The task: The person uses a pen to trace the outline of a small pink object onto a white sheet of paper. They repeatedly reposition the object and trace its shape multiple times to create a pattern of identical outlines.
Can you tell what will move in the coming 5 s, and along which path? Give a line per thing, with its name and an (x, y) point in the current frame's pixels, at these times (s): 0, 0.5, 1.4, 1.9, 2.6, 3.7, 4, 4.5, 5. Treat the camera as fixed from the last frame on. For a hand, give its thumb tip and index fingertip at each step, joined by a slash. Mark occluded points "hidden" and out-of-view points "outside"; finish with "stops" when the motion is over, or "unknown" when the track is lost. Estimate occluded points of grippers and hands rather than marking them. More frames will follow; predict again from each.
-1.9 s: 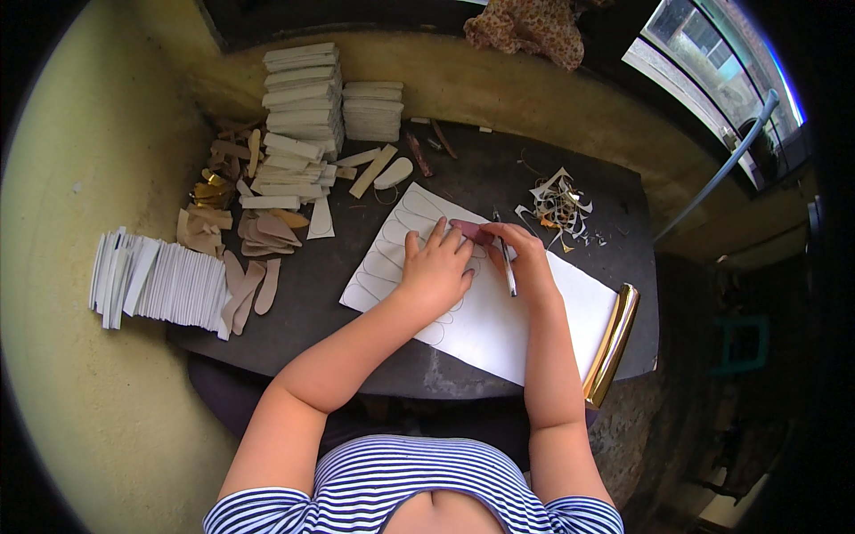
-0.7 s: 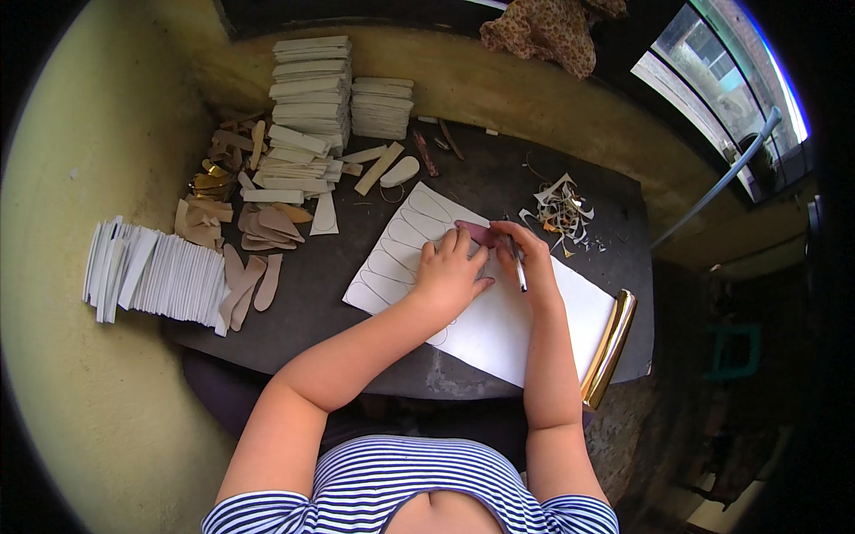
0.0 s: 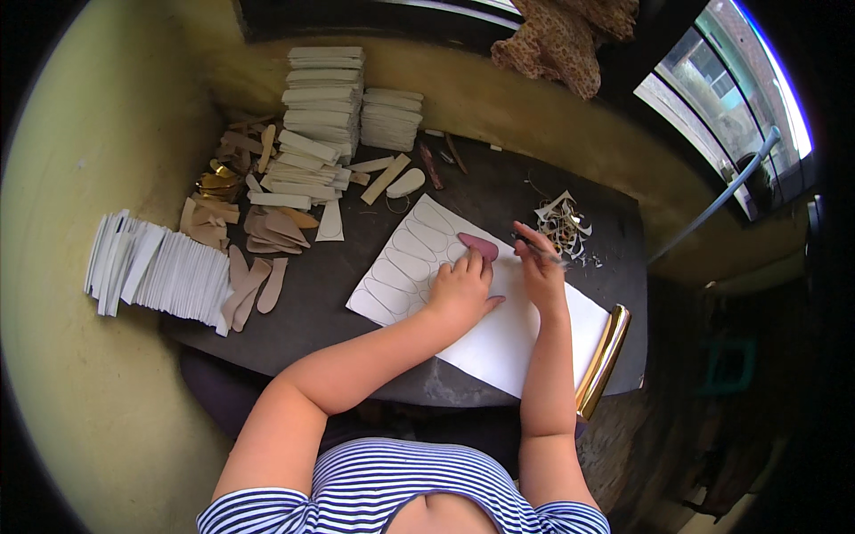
pen: (540, 250) (487, 212) (475, 225) (478, 225) (483, 221) (484, 217) stops
right hand: (517, 243)/(516, 226) (473, 238)/(478, 228) (468, 244)/(474, 235) (469, 243)/(472, 233) (471, 240)/(476, 233) stops

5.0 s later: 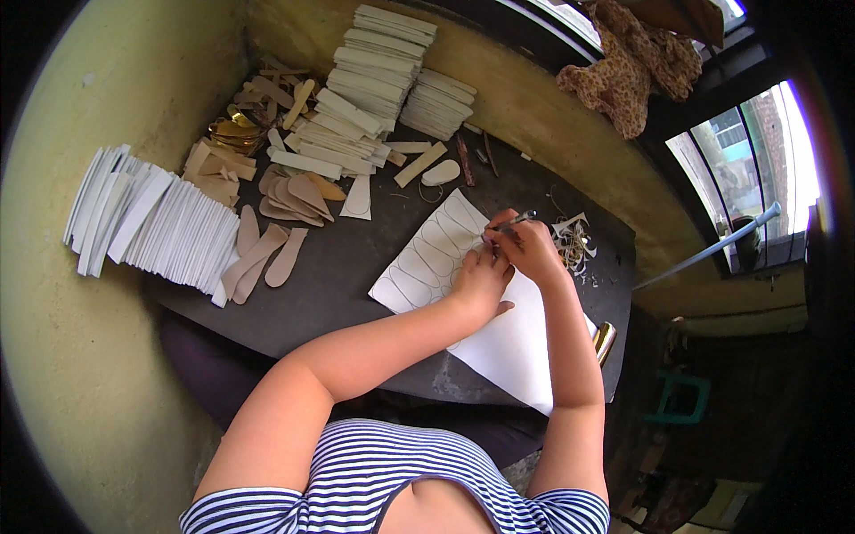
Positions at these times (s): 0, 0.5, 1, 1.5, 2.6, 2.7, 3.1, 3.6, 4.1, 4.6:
pen: (513, 222) (517, 215) (524, 214) (523, 217) (537, 231) (537, 230) (534, 236) (527, 231) (533, 235) (536, 238)
right hand: (494, 237)/(497, 233) (496, 231)/(498, 228) (500, 227)/(500, 224) (502, 229)/(502, 224) (515, 236)/(518, 233) (512, 235)/(516, 232) (515, 242)/(518, 237) (511, 244)/(517, 238) (517, 251)/(523, 244) (519, 253)/(525, 246)

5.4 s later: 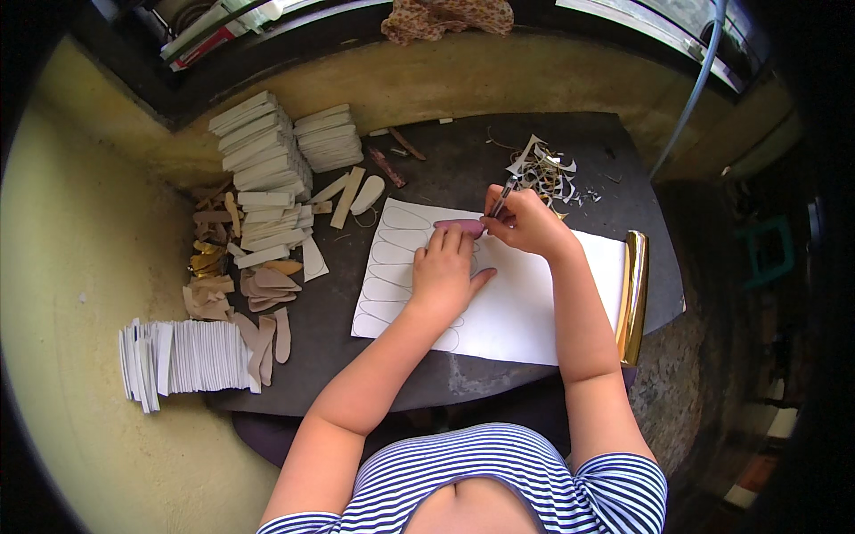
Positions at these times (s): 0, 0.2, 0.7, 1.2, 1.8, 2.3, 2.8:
pen: (500, 202) (500, 203) (506, 209) (505, 214) (500, 217) (497, 217) (491, 219)
right hand: (488, 223)/(492, 217) (489, 225)/(493, 218) (489, 228)/(497, 220) (484, 233)/(493, 225) (482, 236)/(490, 227) (479, 237)/(487, 228) (474, 236)/(481, 229)

